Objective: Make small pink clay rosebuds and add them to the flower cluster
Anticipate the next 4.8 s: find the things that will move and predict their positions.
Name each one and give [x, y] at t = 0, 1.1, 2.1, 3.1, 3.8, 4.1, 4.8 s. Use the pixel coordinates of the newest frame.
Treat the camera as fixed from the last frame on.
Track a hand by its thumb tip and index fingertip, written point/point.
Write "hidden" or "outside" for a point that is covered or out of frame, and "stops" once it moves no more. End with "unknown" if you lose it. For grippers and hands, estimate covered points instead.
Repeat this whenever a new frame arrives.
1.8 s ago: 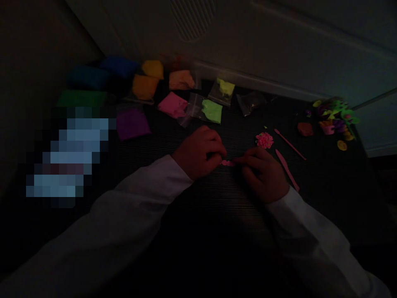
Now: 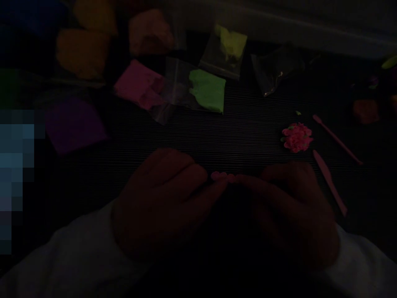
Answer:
small pink clay rosebud piece: [224, 177] [238, 177] [237, 177] [237, 177] [238, 177] [238, 177] [234, 178]
left hand: [210, 191]/[227, 182] [225, 200]/[244, 185] [228, 202]/[246, 183] [228, 202]/[243, 184] [227, 199]/[243, 183] [227, 202]/[241, 184] [222, 201]/[237, 186]
right hand: [255, 199]/[240, 176] [265, 205]/[251, 184] [267, 198]/[256, 181] [262, 199]/[249, 180] [265, 200]/[251, 180] [261, 201]/[249, 179] [260, 203]/[245, 182]

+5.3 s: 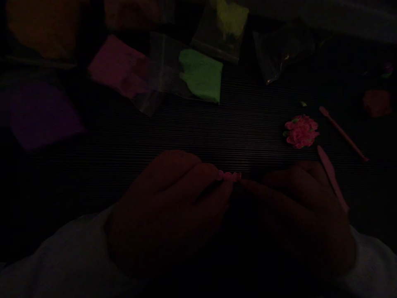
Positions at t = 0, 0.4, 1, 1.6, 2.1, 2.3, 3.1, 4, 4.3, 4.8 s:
left hand: [220, 201]/[234, 187] [218, 203]/[234, 186] [218, 203]/[232, 185] [220, 200]/[231, 181] [220, 204]/[233, 185] [219, 203]/[230, 186] [220, 201]/[232, 184] [215, 200]/[228, 181] [217, 199]/[230, 181] [213, 201]/[227, 182]
right hand: [259, 203]/[245, 182] [257, 206]/[244, 183] [254, 205]/[239, 181] [253, 204]/[238, 180] [259, 206]/[246, 186] [258, 206]/[244, 185] [255, 206]/[239, 184] [251, 206]/[237, 184] stops

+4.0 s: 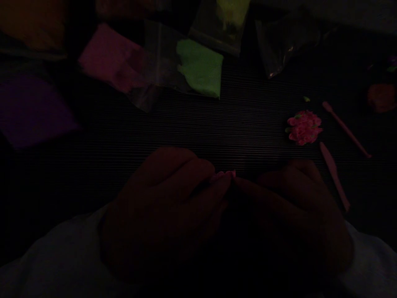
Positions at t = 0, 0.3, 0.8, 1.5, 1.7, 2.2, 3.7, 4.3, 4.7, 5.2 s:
left hand: [216, 199]/[229, 179] [217, 197]/[231, 179] [214, 199]/[228, 180] [218, 199]/[232, 181] [219, 197]/[231, 181] [212, 197]/[221, 184] [212, 199]/[222, 183] [214, 200]/[220, 184] [214, 201]/[223, 183] [216, 202]/[225, 184]

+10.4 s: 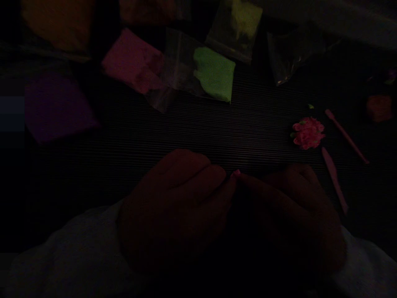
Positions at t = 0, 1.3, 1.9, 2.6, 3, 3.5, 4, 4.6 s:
small pink clay rosebud piece: [238, 174] [234, 178] [238, 174] [287, 204] hidden hidden hidden hidden
thin pink sculpting stick: [347, 136] [347, 136] [347, 136] [347, 136] [347, 136] [347, 136] [347, 136] outside
left hand: [224, 201]/[238, 186] [226, 203]/[231, 195] unknown
right hand: [253, 202]/[241, 175] [252, 207]/[236, 183] [252, 204]/[246, 188] [290, 224]/[282, 210] unknown

